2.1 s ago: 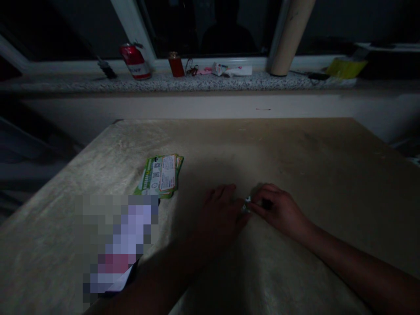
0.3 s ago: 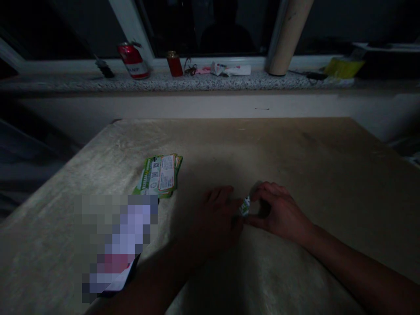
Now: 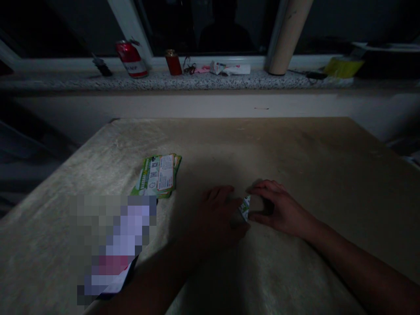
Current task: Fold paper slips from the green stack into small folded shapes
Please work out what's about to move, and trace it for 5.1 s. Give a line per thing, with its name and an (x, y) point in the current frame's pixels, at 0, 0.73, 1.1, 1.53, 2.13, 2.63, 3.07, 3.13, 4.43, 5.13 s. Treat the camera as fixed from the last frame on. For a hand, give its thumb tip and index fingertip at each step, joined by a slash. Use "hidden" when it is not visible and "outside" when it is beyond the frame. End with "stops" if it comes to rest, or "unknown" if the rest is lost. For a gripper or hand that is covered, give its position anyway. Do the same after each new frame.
small folded green and white paper slip: (245, 208) (243, 203) (241, 204) (240, 204) (240, 204) (241, 204) (241, 204) (241, 204) (250, 202) (255, 209)
left hand: (245, 225)/(244, 203) (241, 204)/(244, 202) (241, 204)/(239, 198) (241, 206)/(241, 199) (239, 209)/(242, 200) (240, 208)/(241, 200) (240, 209)/(243, 202) (240, 209)/(242, 201) (244, 202)/(244, 194) (259, 217)/(259, 201)
right hand: (250, 215)/(247, 195) (249, 206)/(248, 206) (248, 207)/(246, 208) (247, 208)/(245, 207) (247, 208)/(244, 206) (247, 208)/(244, 206) (248, 205)/(244, 205) (248, 204)/(245, 205) (256, 204)/(253, 201) (256, 207)/(255, 199)

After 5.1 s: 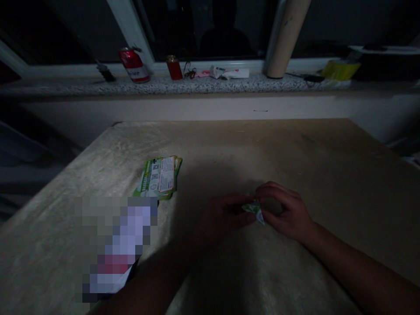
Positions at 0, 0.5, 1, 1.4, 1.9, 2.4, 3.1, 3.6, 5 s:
small folded green and white paper slip: (254, 210) (256, 217) (255, 213) (247, 202) (247, 205) (248, 207) (257, 207) (258, 211) (256, 211)
left hand: (258, 218)/(258, 202) (263, 229)/(261, 208) (260, 223)/(261, 211) (251, 205)/(250, 207) (250, 203)/(250, 214) (251, 205)/(252, 214) (253, 214)/(254, 202) (256, 216)/(257, 212) (251, 208)/(250, 222)
right hand: (256, 208)/(254, 201) (255, 212)/(253, 200) (253, 214)/(253, 207) (256, 211)/(252, 204) (256, 208)/(251, 208) (258, 206)/(254, 211) (259, 198)/(267, 211) (256, 202)/(261, 214) (261, 205)/(268, 221)

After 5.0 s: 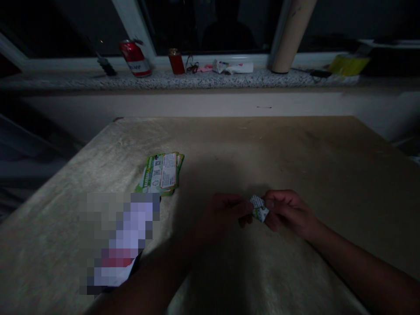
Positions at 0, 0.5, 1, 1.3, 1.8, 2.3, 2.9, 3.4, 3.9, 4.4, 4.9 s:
small folded green and white paper slip: (259, 208) (260, 205) (259, 206) (260, 209) (253, 221) (251, 220) (254, 218) (258, 220) stops
left hand: (254, 205)/(253, 219) (252, 202)/(253, 217) (254, 207)/(252, 221) (255, 210)/(251, 224) (254, 206)/(249, 226) (262, 213)/(254, 234) (263, 214)/(258, 231) (265, 222)/(259, 233) (268, 224)/(263, 236) (276, 233)/(268, 241) (274, 237)/(270, 242)
right hand: (265, 202)/(271, 218) (266, 199)/(274, 215) (267, 200)/(271, 219) (268, 209)/(269, 222) (259, 223)/(261, 229) (261, 224)/(265, 236) (265, 224)/(262, 232) (266, 214)/(275, 234) (263, 214)/(272, 236) (264, 213)/(273, 234) (266, 211)/(273, 228)

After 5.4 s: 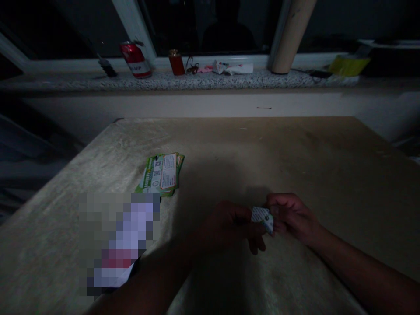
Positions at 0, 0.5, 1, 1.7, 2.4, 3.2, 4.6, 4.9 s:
small folded green and white paper slip: (262, 219) (261, 216) (264, 218) (265, 220) (264, 223) (262, 225) (254, 215) (253, 210)
left hand: (269, 230)/(267, 241) (272, 230)/(270, 239) (276, 236)/(270, 245) (273, 237)/(272, 239) (271, 235)/(271, 240) (266, 222)/(263, 232) (263, 224)/(257, 230) (260, 213)/(258, 223)
right hand: (270, 206)/(277, 223) (263, 207)/(270, 224) (266, 207)/(272, 223) (265, 208)/(271, 223) (264, 210)/(272, 227) (267, 216)/(270, 232) (260, 209)/(265, 224) (259, 211)/(261, 219)

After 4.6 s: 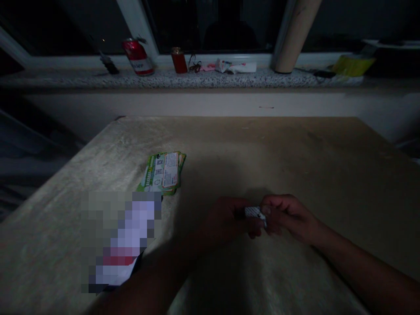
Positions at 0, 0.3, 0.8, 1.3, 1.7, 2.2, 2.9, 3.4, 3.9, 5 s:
small folded green and white paper slip: (256, 214) (255, 210) (254, 210) (253, 208) (251, 203) (253, 203) (252, 203) (253, 203) (253, 203) (253, 207)
left hand: (265, 224)/(259, 229) (262, 213)/(260, 223) (256, 209)/(254, 219) (253, 201)/(253, 213) (249, 206)/(250, 198) (247, 209)/(248, 205) (252, 208)/(248, 201) (246, 206)/(248, 201) (243, 205)/(247, 201) (247, 206)/(249, 205)
right hand: (262, 209)/(267, 223) (261, 211)/(263, 218) (256, 217)/(259, 218) (256, 208)/(255, 214) (255, 207)/(255, 208) (253, 208)/(258, 209) (259, 200)/(262, 205) (253, 203)/(255, 205) (252, 206)/(256, 206) (257, 209)/(250, 204)

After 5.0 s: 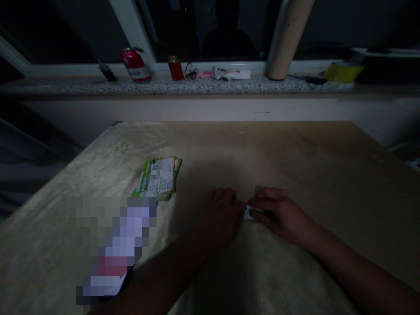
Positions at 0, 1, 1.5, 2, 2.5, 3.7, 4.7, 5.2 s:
small folded green and white paper slip: (249, 213) (248, 209) (252, 223) (251, 223) (251, 222) (252, 217) (268, 208) (259, 220)
left hand: (242, 212)/(244, 211) (249, 212)/(248, 219) (252, 218)/(250, 222) (251, 215)/(249, 220) (250, 213)/(247, 219) (241, 207)/(241, 211) (266, 234)/(265, 239) (258, 219)/(253, 227)
right hand: (253, 215)/(245, 210) (254, 211)/(255, 218) (253, 222)/(265, 231) (252, 218)/(257, 229) (252, 215)/(260, 228) (258, 207)/(260, 220) (271, 187)/(267, 192) (257, 203)/(253, 203)

